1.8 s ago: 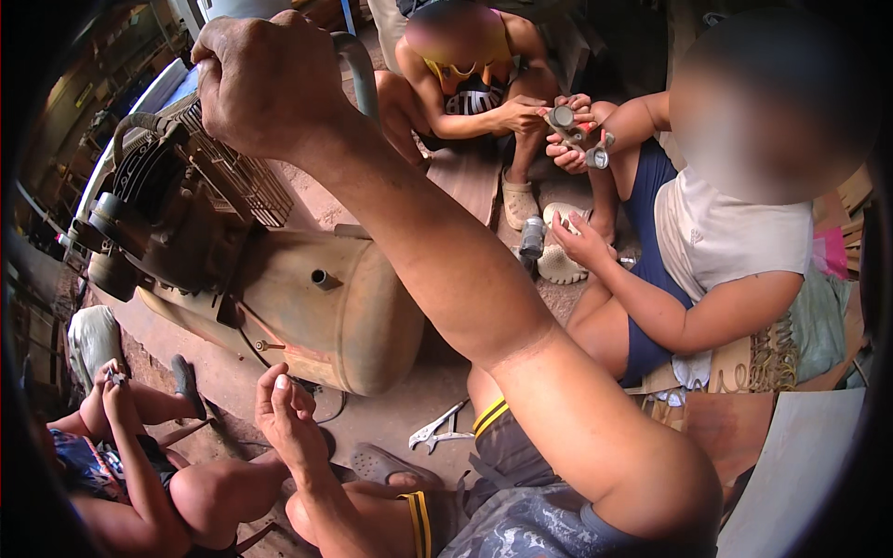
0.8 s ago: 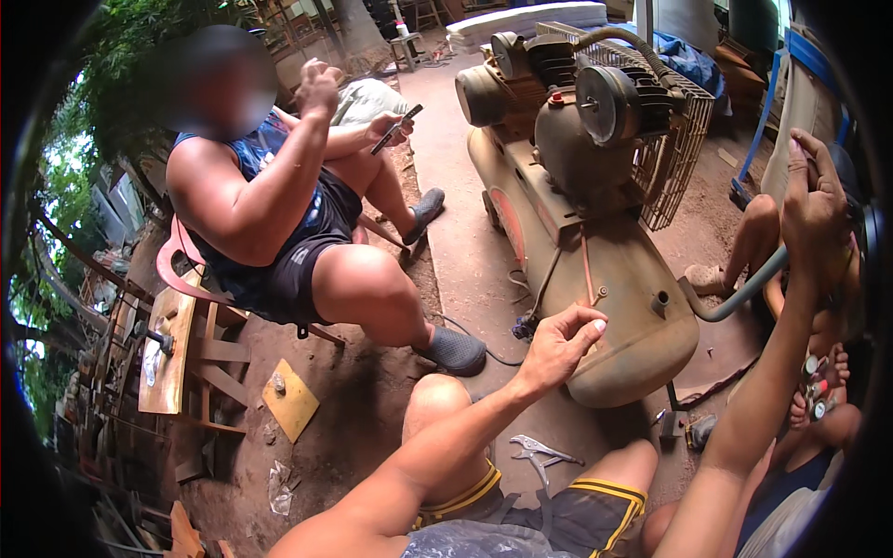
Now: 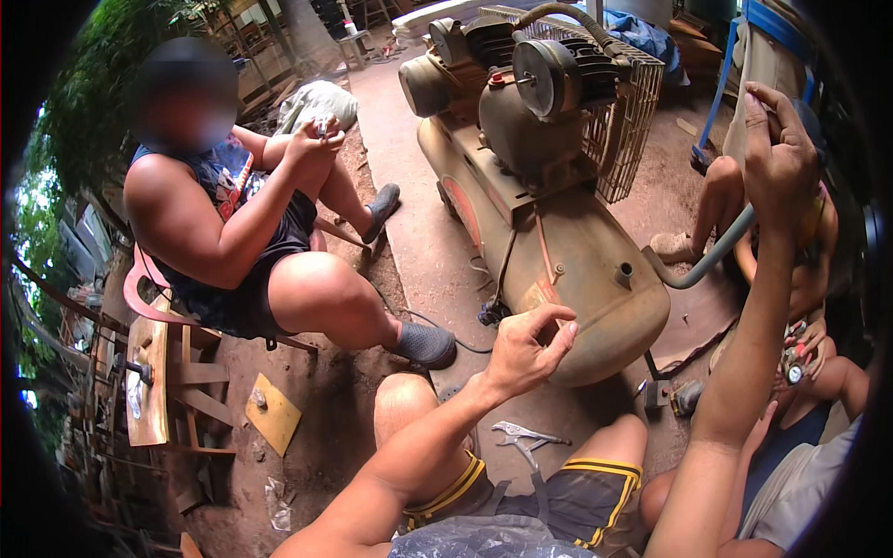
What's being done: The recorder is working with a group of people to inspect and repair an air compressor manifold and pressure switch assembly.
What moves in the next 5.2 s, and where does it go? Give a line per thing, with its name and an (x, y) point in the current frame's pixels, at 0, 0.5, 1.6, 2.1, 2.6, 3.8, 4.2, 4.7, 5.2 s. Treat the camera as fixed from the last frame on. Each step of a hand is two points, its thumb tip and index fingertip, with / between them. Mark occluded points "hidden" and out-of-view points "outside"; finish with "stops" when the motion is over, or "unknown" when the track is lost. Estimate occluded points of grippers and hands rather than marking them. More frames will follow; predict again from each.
left hand: (573, 326)/(569, 317) (577, 330)/(574, 319) (564, 326)/(561, 321) (562, 328)/(560, 324) (572, 329)/(569, 324) (570, 331)/(569, 326) (578, 336)/(577, 328) stops
right hand: (754, 96)/(752, 85) (752, 100)/(749, 87) (725, 88)/(723, 77) (727, 82)/(727, 76) stops

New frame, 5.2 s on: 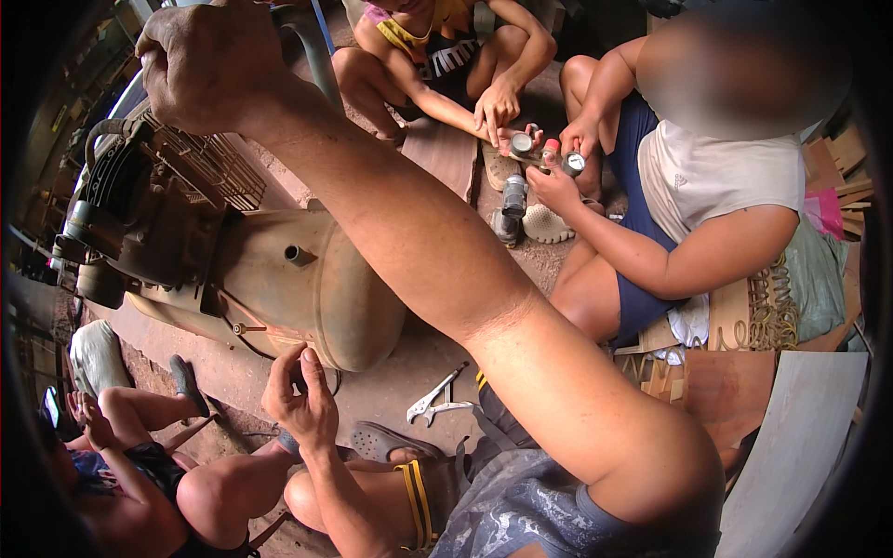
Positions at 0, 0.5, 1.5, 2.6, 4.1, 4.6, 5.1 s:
pressure switch with blue wires: hidden hidden hidden hidden (297, 369) (297, 369) (290, 387)
left hand: (306, 350)/(304, 347) (307, 347)/(303, 344) (313, 345)/(309, 342) (314, 345)/(310, 342) (205, 422)/(195, 417) (330, 362)/(317, 383) (299, 374)/(300, 377)

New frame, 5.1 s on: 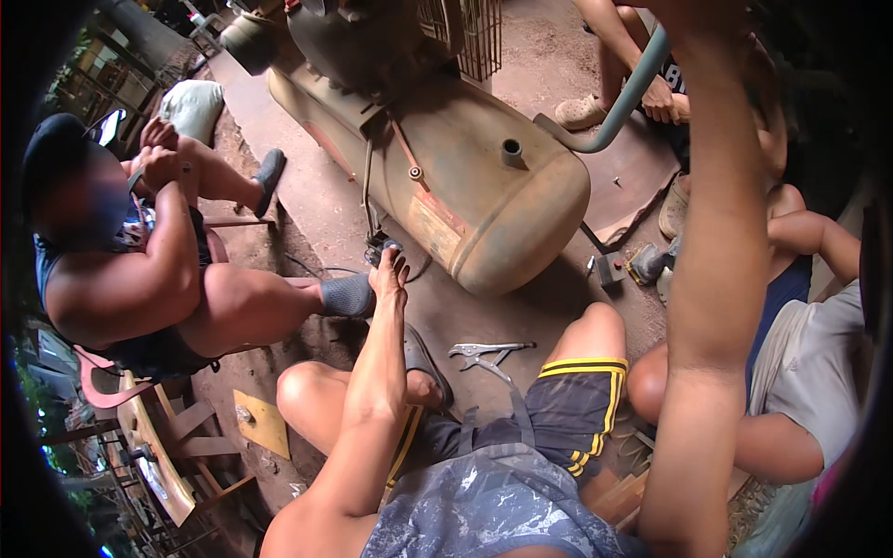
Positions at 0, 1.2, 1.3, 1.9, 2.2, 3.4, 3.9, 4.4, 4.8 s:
pressure switch with blue wires: (380, 251) (368, 173) (366, 176) (345, 178) (343, 185) (340, 199) (345, 199) stops
left hand: (393, 245)/(389, 247) (348, 153)/(361, 149) (344, 155)/(361, 153) (335, 162)/(357, 161) (326, 172)/(356, 164) (308, 203)/(354, 161) (309, 198)/(358, 158) (302, 199)/(354, 163) (308, 191)/(361, 161)

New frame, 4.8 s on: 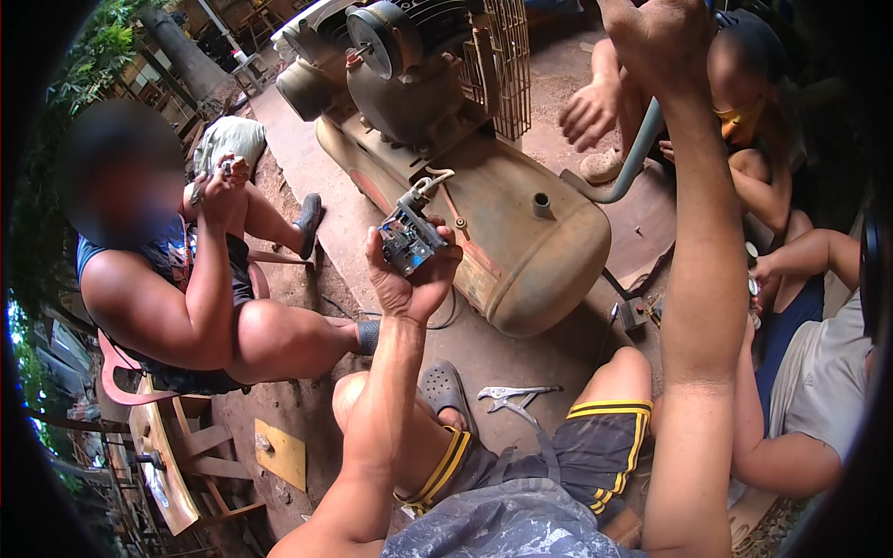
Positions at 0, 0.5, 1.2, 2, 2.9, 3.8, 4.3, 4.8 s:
pressure switch with blue wires: (409, 241) (406, 242) (414, 238) (412, 238) (429, 239) (408, 240) (416, 238) (402, 236)
left hand: (365, 231)/(412, 209) (359, 233)/(412, 209) (365, 230)/(415, 210) (370, 224)/(416, 210) (395, 223)/(432, 208) (359, 222)/(416, 210) (365, 227)/(419, 214) (347, 228)/(410, 206)

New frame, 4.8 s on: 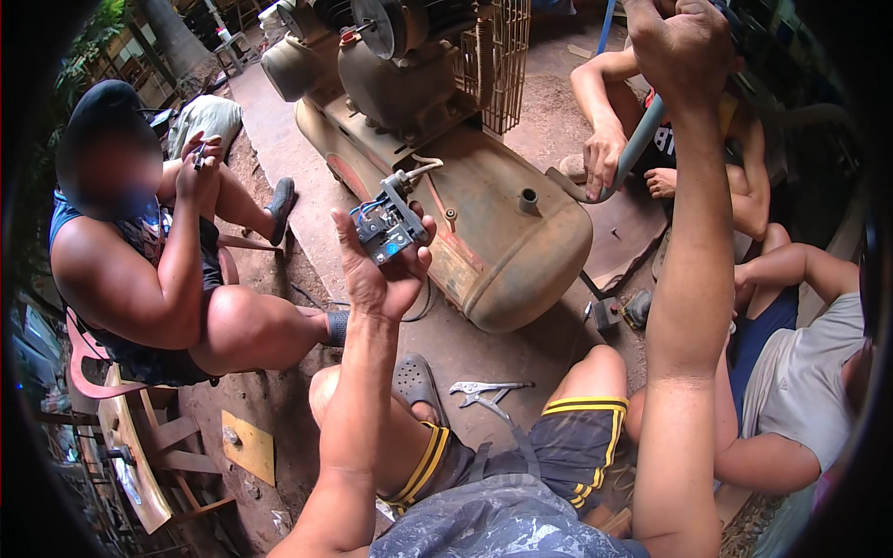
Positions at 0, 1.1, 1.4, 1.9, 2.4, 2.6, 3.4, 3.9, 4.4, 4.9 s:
pressure switch with blue wires: (386, 225) (381, 200) (391, 200) (416, 212) (422, 208) (421, 208) (446, 207) (493, 210) (481, 215) (482, 213)
left hand: (329, 213)/(396, 194) (321, 198)/(387, 171) (325, 200)/(394, 169) (336, 211)/(417, 178) (391, 214)/(431, 181) (390, 218)/(431, 191) (447, 233)/(441, 183) (473, 236)/(443, 186) (462, 231)/(445, 186) (491, 246)/(466, 193)
right hand: outside outside outside outside (476, 253)/(498, 201) (429, 270)/(465, 210) (453, 258)/(474, 210) (537, 231)/(495, 222) (513, 244)/(491, 223) (508, 247)/(493, 221)

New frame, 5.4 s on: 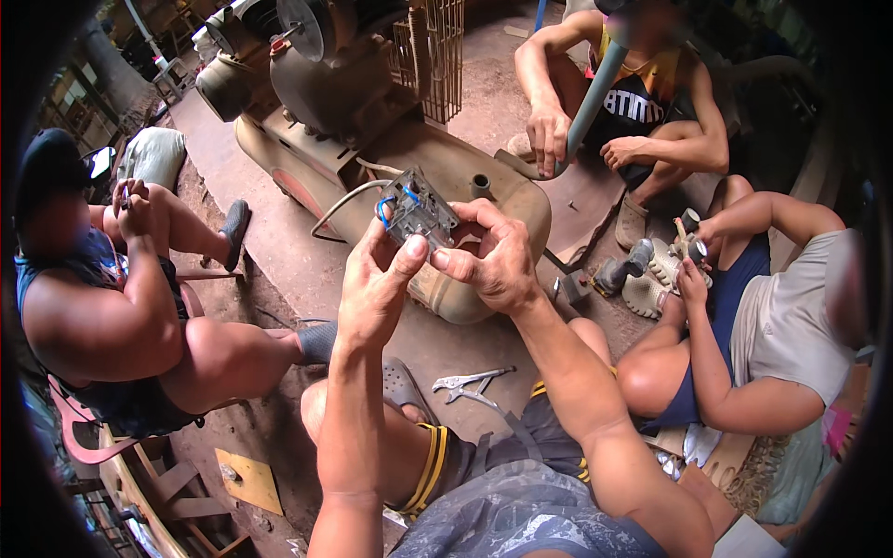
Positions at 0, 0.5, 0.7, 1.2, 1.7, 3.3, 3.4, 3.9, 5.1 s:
pressure switch with blue wires: (416, 213) (419, 212) (423, 211) (370, 246) (353, 264) (444, 233) (444, 235) (433, 240) (355, 254)
left hand: (427, 241)/(421, 200) (427, 239)/(416, 200) (423, 242)/(417, 198) (341, 239)/(373, 208) (329, 274)/(365, 216) (443, 249)/(439, 215) (456, 259)/(444, 221) (436, 268)/(427, 228) (318, 246)/(365, 221)
right hand: (435, 259)/(442, 211) (437, 253)/(446, 209) (440, 252)/(451, 208) (378, 292)/(398, 224) (368, 308)/(384, 248) (454, 279)/(458, 230) (461, 281)/(457, 233) (442, 291)/(451, 236) (593, 100)/(627, 92)

